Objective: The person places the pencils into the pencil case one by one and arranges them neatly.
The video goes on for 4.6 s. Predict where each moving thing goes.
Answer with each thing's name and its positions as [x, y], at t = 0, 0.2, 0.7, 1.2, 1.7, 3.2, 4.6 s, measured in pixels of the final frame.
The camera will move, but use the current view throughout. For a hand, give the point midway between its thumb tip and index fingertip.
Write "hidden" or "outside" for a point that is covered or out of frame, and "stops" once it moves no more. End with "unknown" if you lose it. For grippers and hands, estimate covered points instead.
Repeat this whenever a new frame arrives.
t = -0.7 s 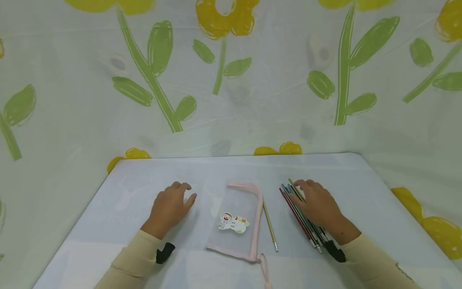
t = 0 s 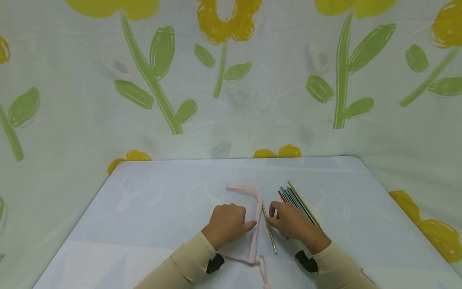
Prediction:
clear pencil case with pink trim: [239, 223] [239, 223] [239, 223] [239, 224] [240, 223] [239, 224] [248, 232]
yellow pencil: [269, 227] [269, 227] [269, 227] [269, 228] [269, 227] [274, 225] [271, 205]
right hand: [267, 221] [267, 224] [266, 227] [266, 227] [266, 228] [272, 228] [269, 205]

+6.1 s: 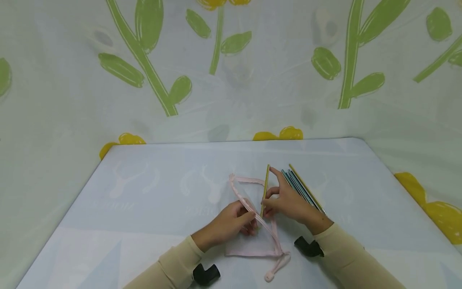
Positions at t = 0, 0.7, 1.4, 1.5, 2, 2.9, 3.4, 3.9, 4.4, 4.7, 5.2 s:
yellow pencil: [264, 198] [263, 210] [261, 214] stops
left hand: [256, 216] [257, 218] [247, 213] [247, 213] [242, 206] stops
right hand: [264, 185] [261, 192] [259, 197] [259, 197] [259, 198] [255, 193] [255, 194] [258, 192] [278, 188] [287, 185] [295, 182]

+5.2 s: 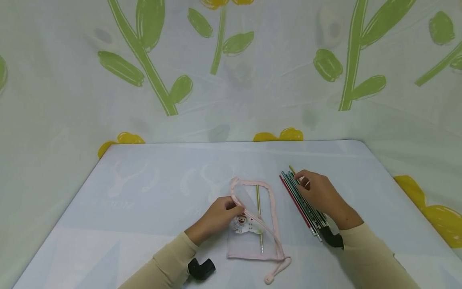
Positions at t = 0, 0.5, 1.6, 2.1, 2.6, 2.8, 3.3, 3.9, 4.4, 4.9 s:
yellow pencil: [308, 191] [309, 188] [311, 190] [311, 190] [312, 188] [312, 183] [310, 174] [306, 177] [298, 179] [295, 180]
right hand: [295, 184] [301, 183] [309, 187] [310, 188] [311, 184] [312, 179] [309, 172] [301, 171] [293, 175] [292, 175]

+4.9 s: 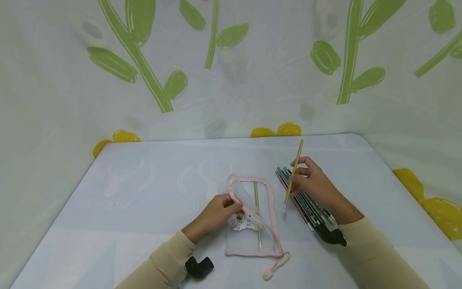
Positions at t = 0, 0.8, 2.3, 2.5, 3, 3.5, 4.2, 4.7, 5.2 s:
yellow pencil: [292, 176] [282, 182] [273, 198] [273, 200] [271, 206] [269, 206] [264, 211] stops
right hand: [290, 171] [281, 179] [274, 179] [273, 180] [270, 184] [267, 185] [259, 187] [256, 189] [256, 190]

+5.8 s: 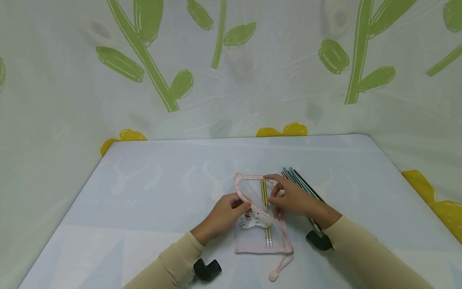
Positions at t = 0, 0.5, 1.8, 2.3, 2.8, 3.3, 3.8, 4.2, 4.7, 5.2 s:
dark green pencil: [315, 196] [315, 196] [315, 196] [315, 196] [318, 198] [318, 198] [319, 196] [318, 193] [318, 186] [313, 183]
right hand: [264, 189] [276, 187] [301, 175] [304, 179] [307, 182] [308, 183] [310, 181] [310, 178] [309, 174] [308, 165]

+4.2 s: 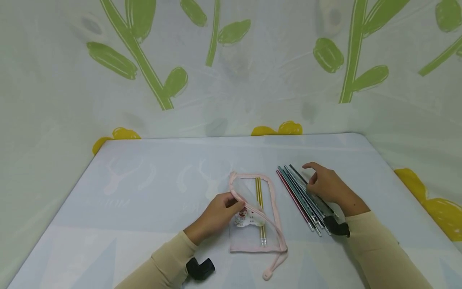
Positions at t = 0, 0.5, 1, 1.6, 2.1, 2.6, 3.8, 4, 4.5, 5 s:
dark green pencil: [313, 192] [312, 185] [307, 181] [301, 181] [292, 184] [283, 189] [274, 202] [273, 203] [271, 205] [270, 206]
right hand: [305, 177] [303, 173] [303, 164] [303, 157] [295, 159] [285, 166] [273, 178] [272, 180] stops

